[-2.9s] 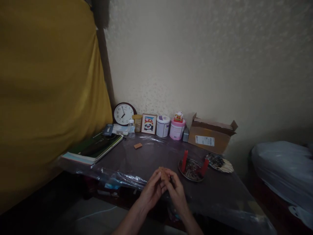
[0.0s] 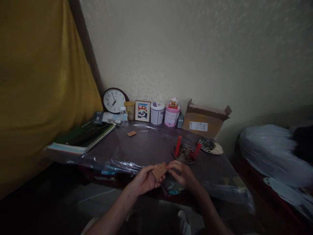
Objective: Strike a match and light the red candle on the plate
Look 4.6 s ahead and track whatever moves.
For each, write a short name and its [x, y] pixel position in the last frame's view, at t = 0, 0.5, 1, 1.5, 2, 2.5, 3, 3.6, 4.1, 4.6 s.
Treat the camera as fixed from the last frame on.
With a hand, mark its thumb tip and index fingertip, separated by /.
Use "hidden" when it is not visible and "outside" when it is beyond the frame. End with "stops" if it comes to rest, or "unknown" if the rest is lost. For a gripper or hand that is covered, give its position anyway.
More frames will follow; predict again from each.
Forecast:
small brown matchbox: [160, 172] [160, 173] [160, 172] [161, 172] [162, 173] [162, 172] [161, 171] [161, 165] [161, 166] [165, 162]
wooden matchstick: hidden hidden [171, 166] [174, 162] [174, 159] [176, 161] [176, 162] hidden hidden hidden
left hand: [157, 166]/[165, 168] [157, 168]/[165, 166] [157, 168]/[165, 162] [158, 169]/[164, 161] [158, 169]/[164, 160] [158, 168]/[163, 159] [157, 167]/[162, 158] [157, 163]/[160, 153] [157, 162]/[161, 158] [161, 168]/[162, 156]
right hand: [169, 170]/[167, 171] [171, 172]/[171, 174] [177, 165]/[173, 165] [175, 164]/[176, 165] [174, 163]/[174, 162] [174, 163]/[176, 164] [174, 162]/[174, 162] [163, 172]/[165, 159] [164, 171]/[166, 160] [168, 167]/[171, 158]

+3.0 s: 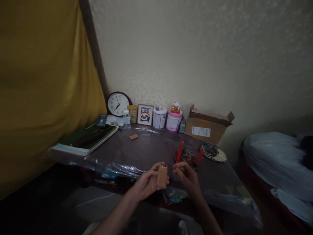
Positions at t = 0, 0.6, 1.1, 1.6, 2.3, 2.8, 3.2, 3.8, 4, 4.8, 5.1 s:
small brown matchbox: [162, 177] [162, 170] [162, 171] [166, 168] [166, 171] [165, 170] [165, 169] [162, 186] [164, 187] [166, 195] [165, 193]
wooden matchstick: [178, 168] hidden hidden hidden hidden [174, 166] [178, 165] [183, 179] [180, 182] [173, 190] [172, 190]
left hand: [158, 173]/[164, 163] [158, 168]/[161, 158] [158, 167]/[163, 163] [163, 173]/[164, 161] [165, 177]/[165, 166] [164, 174]/[164, 165] [163, 173]/[165, 166] [158, 193]/[161, 183] [162, 194]/[163, 183] [164, 202]/[164, 190] [163, 200]/[162, 188]
right hand: [176, 168]/[176, 168] [164, 178]/[167, 164] [165, 177]/[168, 166] [170, 173]/[172, 163] [169, 174]/[171, 165] [175, 169]/[175, 162] [183, 165]/[180, 163] [189, 181]/[187, 178] [186, 188]/[183, 184] [179, 201]/[175, 196] [178, 200]/[174, 194]

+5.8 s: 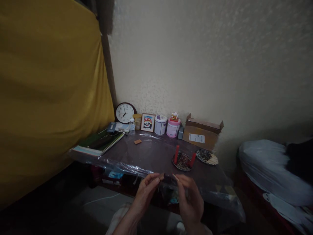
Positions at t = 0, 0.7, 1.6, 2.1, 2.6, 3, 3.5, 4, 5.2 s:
small brown matchbox: [161, 178] [162, 177] [158, 178] [153, 181] [152, 182] [153, 181] [157, 166] [162, 153] [159, 157]
wooden matchstick: [175, 176] [171, 175] [181, 166] [182, 165] [183, 163] [185, 160] [184, 153] [183, 144] [183, 146]
left hand: [159, 179]/[160, 175] [159, 179]/[160, 175] [154, 180]/[156, 176] [149, 183]/[151, 180] [149, 183]/[151, 180] [149, 182]/[151, 179] [154, 167]/[155, 165] [161, 154]/[161, 153] [157, 158]/[157, 156]
right hand: [177, 182]/[173, 180] [175, 178]/[173, 178] [186, 169]/[185, 168] [188, 167]/[185, 167] [187, 165]/[186, 165] [189, 163]/[188, 163] [189, 155]/[188, 156] [188, 145]/[186, 146] [187, 146]/[186, 148]

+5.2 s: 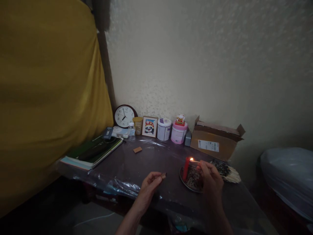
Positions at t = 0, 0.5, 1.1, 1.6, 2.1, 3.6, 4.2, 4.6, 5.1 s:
right hand: [202, 163]/[200, 163] [201, 163]/[200, 164] [203, 163]/[202, 164] [203, 164]/[201, 164] [200, 163]/[200, 164] [198, 161]/[196, 162] stops

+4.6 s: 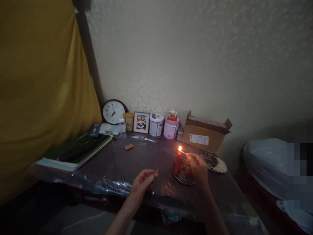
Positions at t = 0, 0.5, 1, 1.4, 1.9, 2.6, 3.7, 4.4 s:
small brown matchbox: [156, 173] [155, 173] [156, 173] [156, 173] [151, 170] [142, 168] [146, 169] [148, 170]
wooden matchstick: [183, 152] [183, 152] [183, 153] [184, 153] [179, 165] [180, 175] [270, 183] [226, 174]
left hand: [152, 176]/[154, 173] [152, 176]/[154, 173] [152, 176]/[154, 173] [152, 176]/[154, 173] [148, 173]/[150, 170] [139, 169]/[141, 167] [144, 170]/[146, 168] [145, 171]/[147, 169]
right hand: [188, 155]/[187, 156] [187, 155]/[186, 156] [187, 155]/[186, 156] [188, 155]/[187, 156] [191, 161]/[191, 167] [185, 175]/[186, 182] [258, 179]/[252, 184] [230, 175]/[229, 175]

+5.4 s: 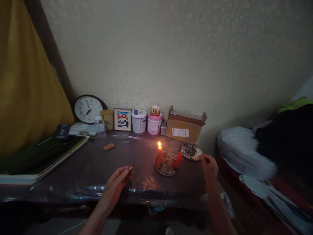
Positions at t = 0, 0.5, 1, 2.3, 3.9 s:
small brown matchbox: [131, 169] [138, 182] [139, 184] [140, 190] [142, 192]
left hand: [127, 170]/[130, 168] [137, 185]/[138, 177] [138, 189]/[139, 179] [140, 197]/[142, 183] [140, 202]/[144, 184]
right hand: [202, 155]/[201, 156] [148, 183]/[147, 180] [142, 189]/[143, 182] [143, 196]/[142, 186] [145, 199]/[145, 187]

